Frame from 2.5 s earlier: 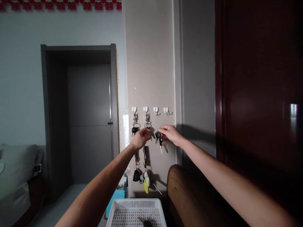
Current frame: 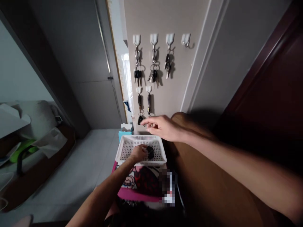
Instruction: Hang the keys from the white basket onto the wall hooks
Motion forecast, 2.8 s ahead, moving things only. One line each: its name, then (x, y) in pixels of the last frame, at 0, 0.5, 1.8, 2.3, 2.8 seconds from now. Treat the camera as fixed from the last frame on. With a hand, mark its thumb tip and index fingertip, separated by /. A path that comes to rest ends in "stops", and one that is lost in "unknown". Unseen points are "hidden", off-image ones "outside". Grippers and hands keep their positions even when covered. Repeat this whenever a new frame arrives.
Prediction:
keys with round black fob: (150, 152) (153, 154) (150, 139) (150, 127) (152, 119)
left hand: (144, 156)/(147, 149) (144, 155)/(148, 151) (150, 138)/(150, 138) (146, 125)/(146, 128) (149, 113)/(149, 117)
right hand: (153, 135)/(145, 131) (155, 152)/(153, 155) (151, 133)/(149, 133) (152, 127)/(149, 126) (154, 118)/(151, 117)

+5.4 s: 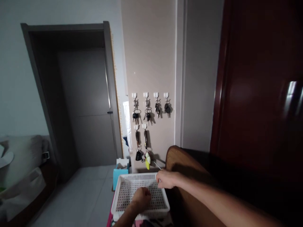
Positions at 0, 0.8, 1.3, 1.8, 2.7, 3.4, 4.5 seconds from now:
left hand: (147, 197)/(151, 198) (148, 196)/(150, 196) (144, 193)/(147, 185) (144, 164)/(138, 147) (137, 135)/(124, 122) (135, 126)/(119, 111) (133, 129)/(131, 135)
right hand: (159, 187)/(157, 185) (160, 184)/(160, 186) (163, 190)/(161, 191) (153, 157)/(147, 146) (162, 129)/(168, 116) (162, 123)/(172, 108) (163, 127)/(165, 131)

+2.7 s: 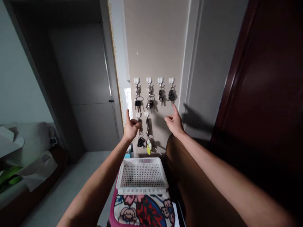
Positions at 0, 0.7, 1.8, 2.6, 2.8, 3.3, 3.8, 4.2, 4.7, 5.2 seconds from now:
black-headed keys on metal clip: (138, 100) (138, 100) (138, 100) (136, 88) (137, 90) (134, 71) (146, 101) (146, 87) (140, 132) hidden
silver and black keys on metal clip: (151, 100) (151, 100) (151, 100) (151, 100) (151, 100) (151, 100) (151, 100) (150, 91) hidden hidden
small bunch of dark keys: (161, 96) (161, 96) (161, 96) (161, 96) (161, 96) (161, 96) (158, 92) (153, 87) hidden hidden
keys with round black fob: (171, 95) (171, 95) (171, 95) (175, 82) (165, 82) (160, 95) (156, 93) (151, 82) (145, 128) hidden
left hand: (140, 122)/(127, 109) (137, 113)/(121, 98) (136, 117)/(133, 123) (136, 88)/(136, 90) (138, 87)/(138, 90) (134, 71)/(133, 68) (151, 102)/(149, 100) (150, 88)/(153, 89) (146, 134)/(149, 135) (141, 137)/(138, 135)
right hand: (166, 117)/(172, 104) (166, 111)/(178, 94) (167, 115)/(168, 119) (173, 81)/(173, 83) (163, 83)/(164, 85) (157, 96)/(157, 97) (153, 96)/(153, 96) (150, 81)/(149, 82) (145, 129)/(143, 129) (147, 133)/(148, 132)

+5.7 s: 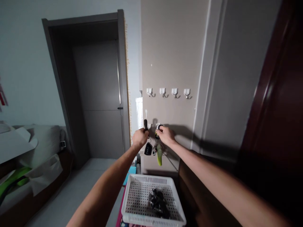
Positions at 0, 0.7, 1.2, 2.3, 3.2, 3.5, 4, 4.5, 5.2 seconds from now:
black car fob on strap: (148, 143) (142, 205) stops
strap keychain with yellow tag: (159, 150) (148, 187) (148, 187) (151, 192) (155, 185) (154, 187) (155, 195) (157, 192) (157, 183)
left hand: (147, 132)/(146, 135) (147, 158)/(147, 152) (148, 140)/(151, 130) (144, 191)/(145, 187) (151, 181)/(150, 176) (149, 181)/(148, 174) (143, 196)/(145, 190) (146, 177)/(152, 176) (152, 155)/(150, 144)
right hand: (157, 130)/(157, 133) (156, 163)/(157, 167) (159, 136)/(154, 130) (166, 204)/(167, 204) (158, 187)/(153, 176) (159, 176)/(160, 179) (158, 203)/(156, 196) (154, 184)/(149, 178) (156, 163)/(154, 164)

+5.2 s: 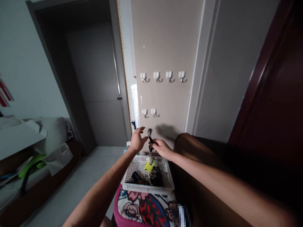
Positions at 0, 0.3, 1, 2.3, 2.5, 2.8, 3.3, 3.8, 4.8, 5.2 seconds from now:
strap keychain with yellow tag: (150, 160) (154, 160) (153, 148) (156, 142) (154, 141) stops
left hand: (147, 138)/(146, 128) (155, 137)/(156, 134) (157, 127)/(157, 126) (153, 131)/(154, 127) (150, 148)/(151, 145) (148, 175)/(149, 171) (151, 184)/(153, 177) (153, 180)/(153, 179) (136, 182)/(140, 181) (145, 184)/(145, 185)
right hand: (151, 144)/(149, 146) (153, 141)/(152, 145) (159, 122)/(157, 122) (156, 120)/(155, 120) (156, 136)/(155, 136) (154, 174)/(153, 172) (157, 176)/(155, 176) (156, 183)/(156, 179) (155, 171)/(152, 170) (154, 170)/(151, 168)

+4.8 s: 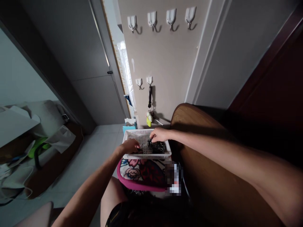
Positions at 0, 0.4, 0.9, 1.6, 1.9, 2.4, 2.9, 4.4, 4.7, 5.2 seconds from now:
black car fob on strap: (137, 150) (138, 150) (141, 141) (139, 140) (141, 122) (142, 110) (143, 111) (143, 108) stops
left hand: (136, 152)/(139, 151) (144, 153)/(144, 154) (142, 132)/(144, 134) (143, 129)/(144, 130) (143, 113)/(143, 115) (141, 98)/(143, 100) (146, 98)/(147, 100) (150, 144)/(152, 140) (147, 144)/(151, 140) (146, 147)/(152, 140)
right hand: (153, 142)/(150, 140) (152, 141)/(150, 139) (147, 142)/(143, 131) (148, 129)/(147, 129) (145, 108)/(146, 108) (142, 93)/(142, 94) (143, 94)/(144, 93) (158, 142)/(155, 141) (152, 142)/(152, 144) (149, 137)/(148, 138)

